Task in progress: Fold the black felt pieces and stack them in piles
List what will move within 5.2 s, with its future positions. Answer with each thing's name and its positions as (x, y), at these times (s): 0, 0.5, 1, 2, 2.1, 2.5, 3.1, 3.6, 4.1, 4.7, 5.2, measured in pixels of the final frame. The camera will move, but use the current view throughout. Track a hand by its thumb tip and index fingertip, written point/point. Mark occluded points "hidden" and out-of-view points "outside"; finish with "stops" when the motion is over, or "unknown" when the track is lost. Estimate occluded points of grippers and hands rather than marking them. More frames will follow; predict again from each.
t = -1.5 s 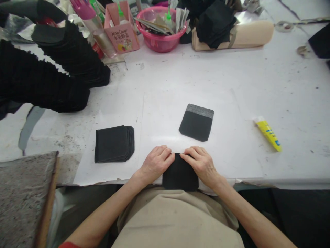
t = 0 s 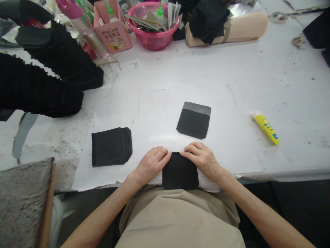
black felt piece: (180, 171) (181, 171) (180, 171) (182, 172) (182, 172) (182, 172) (180, 171) (181, 172) (181, 172) (181, 175) (128, 146)
left hand: (166, 158)/(172, 155) (166, 159)/(171, 154) (165, 160)/(173, 154) (169, 159)/(184, 153) (169, 159)/(184, 153) (169, 160)/(184, 153) (163, 163)/(170, 156) (160, 166)/(164, 161) (159, 165)/(164, 161) (172, 163)/(172, 162) (108, 152)/(109, 148)
right hand: (186, 156)/(180, 154) (189, 155)/(184, 154) (193, 154)/(186, 153) (197, 157)/(190, 153) (198, 156)/(191, 153) (200, 157)/(192, 153) (197, 158)/(190, 153) (197, 157)/(192, 153) (186, 156)/(183, 153) (180, 158)/(182, 160) (190, 141)/(190, 136)

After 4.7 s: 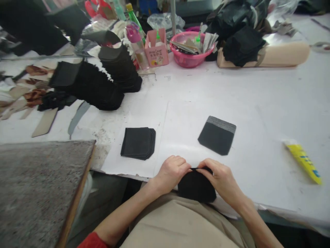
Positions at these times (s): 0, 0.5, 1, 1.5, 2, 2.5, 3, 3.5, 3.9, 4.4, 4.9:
black felt piece: (197, 185) (153, 145) (135, 143) stops
black felt piece: (216, 137) (216, 137) (216, 137) (215, 138) (215, 139) (285, 151) (199, 175) stops
left hand: (190, 171)/(189, 169) (139, 145)/(139, 142) (126, 144)/(121, 138) (185, 157)/(188, 155) (203, 154)/(207, 145) (205, 151)/(208, 142) (190, 163)/(189, 164) (188, 162)/(188, 162) (189, 161)/(191, 159) stops
right hand: (199, 167)/(200, 170) (211, 154)/(211, 148) (210, 149)/(210, 145) (209, 152)/(208, 148) (221, 149)/(219, 148) (279, 162)/(279, 162) (197, 191)/(195, 193) (201, 158)/(201, 159) (201, 160)/(199, 159) (204, 164)/(198, 161) (203, 164)/(198, 160)

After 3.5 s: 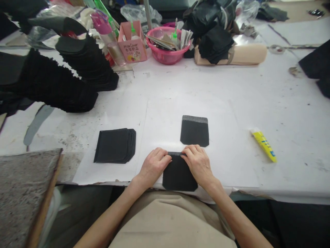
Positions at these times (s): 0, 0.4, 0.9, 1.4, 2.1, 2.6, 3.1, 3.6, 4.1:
left hand: (170, 160)/(171, 159) (172, 158)/(173, 155) (171, 159)/(174, 156) (172, 160)/(176, 156) (169, 160)/(174, 156) (166, 161)/(170, 157) (165, 160)/(170, 155) (162, 161)/(167, 158) (177, 161)/(183, 156)
right hand: (183, 154)/(183, 154) (183, 155)/(181, 155) (185, 159)/(180, 156) (185, 159)/(180, 156) (189, 158)/(184, 156) (191, 158)/(185, 156) (191, 158)/(185, 157) (193, 158)/(187, 156) (194, 158)/(189, 156)

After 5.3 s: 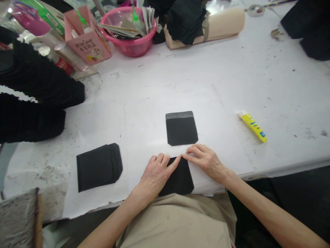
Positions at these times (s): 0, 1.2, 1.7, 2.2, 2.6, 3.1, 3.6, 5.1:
black felt piece: (176, 177) (174, 174) (167, 174) (100, 166) (97, 168) stops
black felt piece: (181, 130) (181, 130) (181, 130) (181, 130) (181, 130) (179, 128) (246, 120) (168, 167)
left hand: (167, 166)/(179, 156) (159, 165)/(159, 158) (156, 166)/(157, 166) (74, 174)/(79, 170) (90, 170)/(90, 163) (168, 145)/(171, 136) (173, 143)/(173, 133) (158, 154)/(159, 151)
right hand: (190, 158)/(183, 156) (183, 156)/(183, 158) (183, 153)/(184, 148) (183, 146)/(182, 133) (184, 143)/(181, 140) (188, 139)/(185, 137) (259, 119)/(262, 119) (168, 150)/(167, 150)

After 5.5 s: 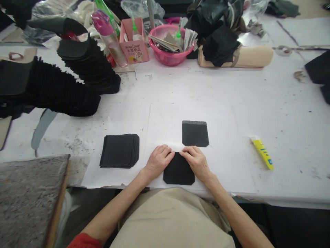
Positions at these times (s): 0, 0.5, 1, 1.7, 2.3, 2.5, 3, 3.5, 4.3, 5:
left hand: (172, 156)/(175, 153) (173, 157)/(176, 153) (172, 157)/(177, 153) (169, 157)/(173, 155) (166, 158)/(170, 154) (165, 158)/(169, 154) (162, 158)/(166, 155) (175, 160)/(181, 154) (174, 159)/(186, 154) (177, 159)/(188, 154)
right hand: (185, 155)/(179, 154) (184, 157)/(178, 154) (185, 156)/(180, 154) (187, 155)/(182, 155) (188, 155)/(184, 154) (189, 155)/(185, 154) (192, 155)/(187, 154) (192, 156)/(187, 154) (196, 157)/(190, 155) (198, 158)/(191, 154)

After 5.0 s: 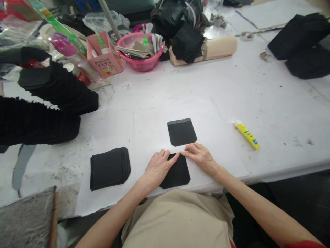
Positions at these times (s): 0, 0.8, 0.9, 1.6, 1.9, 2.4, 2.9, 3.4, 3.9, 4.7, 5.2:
black felt piece: (175, 171) (174, 171) (173, 173) (115, 165) (112, 169) (108, 169) stops
black felt piece: (182, 132) (182, 132) (182, 132) (182, 132) (176, 152) (173, 167) stops
left hand: (169, 162)/(178, 153) (160, 164)/(164, 159) (166, 161)/(167, 156) (97, 166)/(98, 161) (94, 169)/(90, 164) (160, 161)/(162, 161) (161, 158)/(162, 154) (163, 158)/(165, 155) (163, 159)/(166, 155) (163, 160)/(167, 155) (161, 161)/(165, 157)
right hand: (188, 155)/(181, 153) (180, 153)/(180, 157) (178, 155)/(178, 158) (177, 152)/(177, 142) (175, 167)/(172, 163) (173, 172)/(171, 173) (173, 154)/(173, 154) (174, 154)/(171, 155) (175, 157)/(170, 156) (177, 154)/(172, 155) (177, 155)/(173, 155)

